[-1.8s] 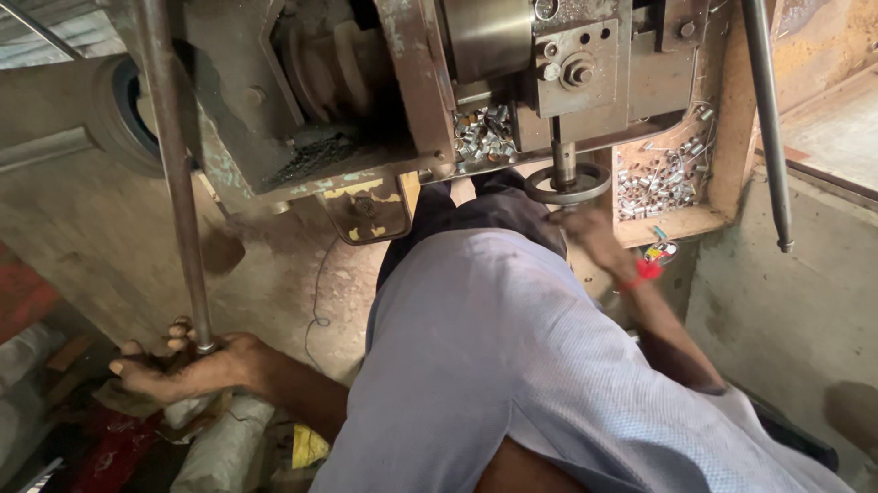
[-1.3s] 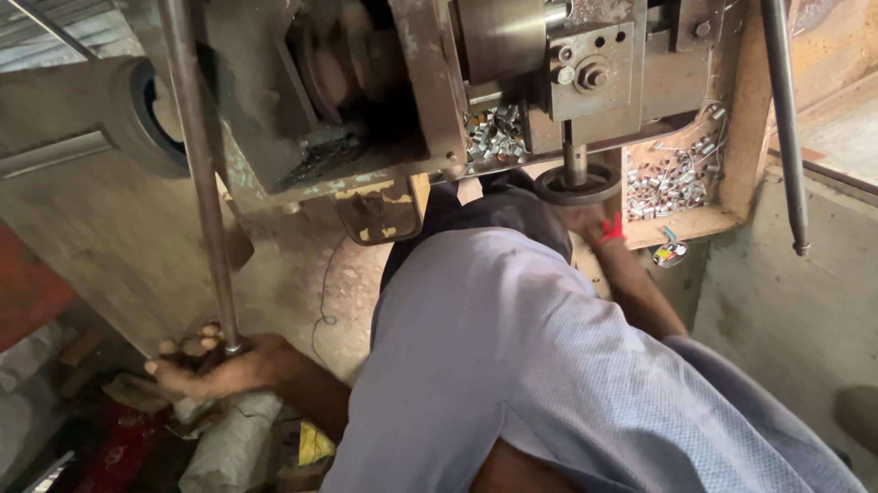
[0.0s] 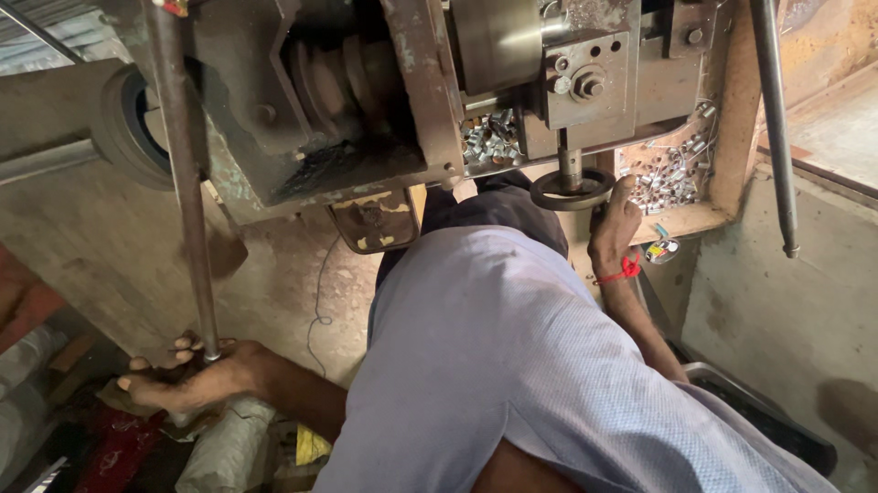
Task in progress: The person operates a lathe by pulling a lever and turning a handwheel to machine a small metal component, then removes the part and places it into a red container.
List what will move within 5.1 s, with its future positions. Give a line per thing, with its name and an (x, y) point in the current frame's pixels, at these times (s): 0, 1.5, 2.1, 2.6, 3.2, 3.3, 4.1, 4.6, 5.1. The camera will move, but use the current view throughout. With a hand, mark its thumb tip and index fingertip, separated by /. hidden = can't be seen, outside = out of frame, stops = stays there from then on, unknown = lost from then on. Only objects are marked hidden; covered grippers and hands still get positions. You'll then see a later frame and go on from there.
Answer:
left hand: (125, 389)/(138, 358) (132, 387)/(141, 355) (122, 386)/(141, 359) (135, 386)/(137, 354) (155, 364)/(135, 375) (193, 338)/(147, 377) (121, 383)/(140, 357) stops
right hand: (635, 178)/(599, 213) (586, 198)/(576, 196) (631, 180)/(591, 189) (608, 182)/(583, 209) (547, 208)/(543, 210) (558, 196)/(556, 193) (567, 203)/(556, 203) (631, 178)/(593, 187) (536, 208)/(540, 206)

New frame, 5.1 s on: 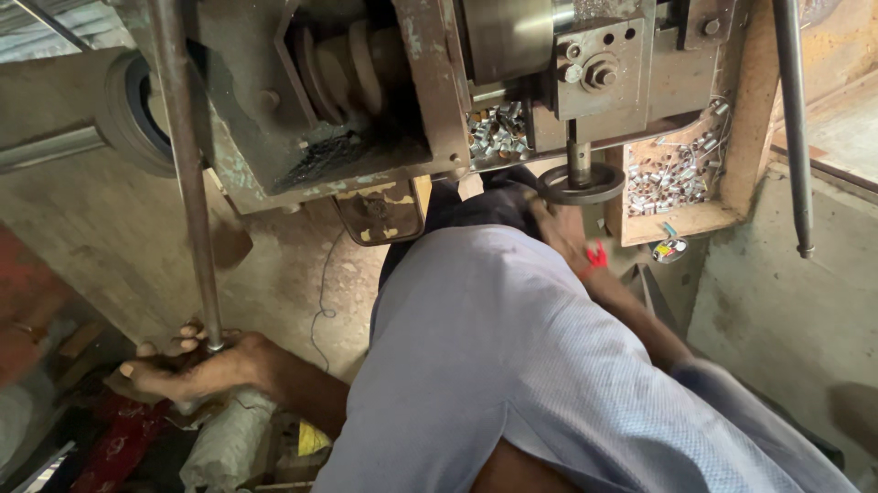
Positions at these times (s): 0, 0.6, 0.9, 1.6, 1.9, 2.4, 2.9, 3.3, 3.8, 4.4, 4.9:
left hand: (126, 372)/(147, 349) (141, 367)/(145, 348) (190, 359)/(144, 378) (137, 377)/(148, 345) (136, 378)/(142, 352) (126, 374)/(143, 351) (127, 376)/(148, 350) (126, 375)/(144, 354) (201, 351)/(161, 368) (124, 376)/(151, 355) (130, 374)/(135, 356)
right hand: (541, 202)/(545, 200) (584, 191)/(585, 178) (574, 190)/(573, 179) (606, 203)/(597, 197) (560, 207)/(556, 208) (640, 177)/(602, 212) (635, 171)/(607, 211) (576, 183)/(578, 180) (579, 188)/(572, 179) (557, 202)/(555, 197) (646, 181)/(603, 204)

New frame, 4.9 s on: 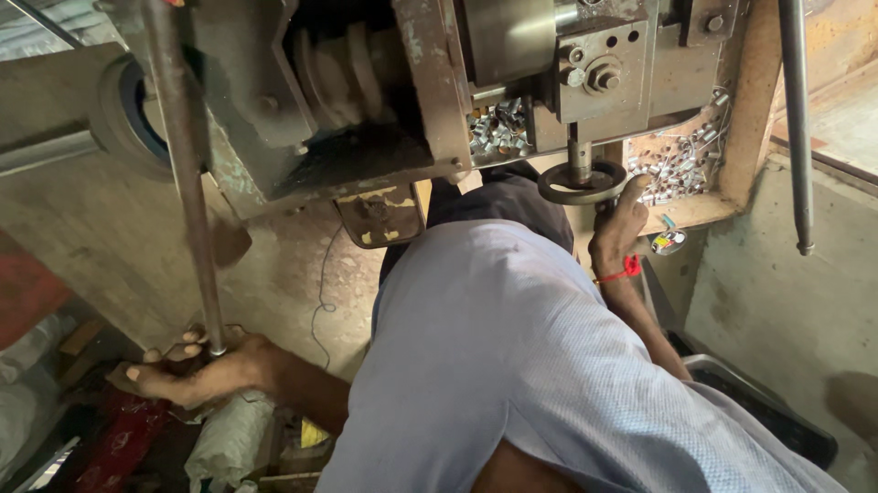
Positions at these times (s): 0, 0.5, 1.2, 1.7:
left hand: (130, 378)/(136, 359) (129, 379)/(156, 351) (168, 365)/(139, 365) (132, 373)/(144, 348)
right hand: (647, 179)/(604, 201) (644, 176)/(610, 204) (565, 205)/(553, 201) (586, 207)/(573, 196)

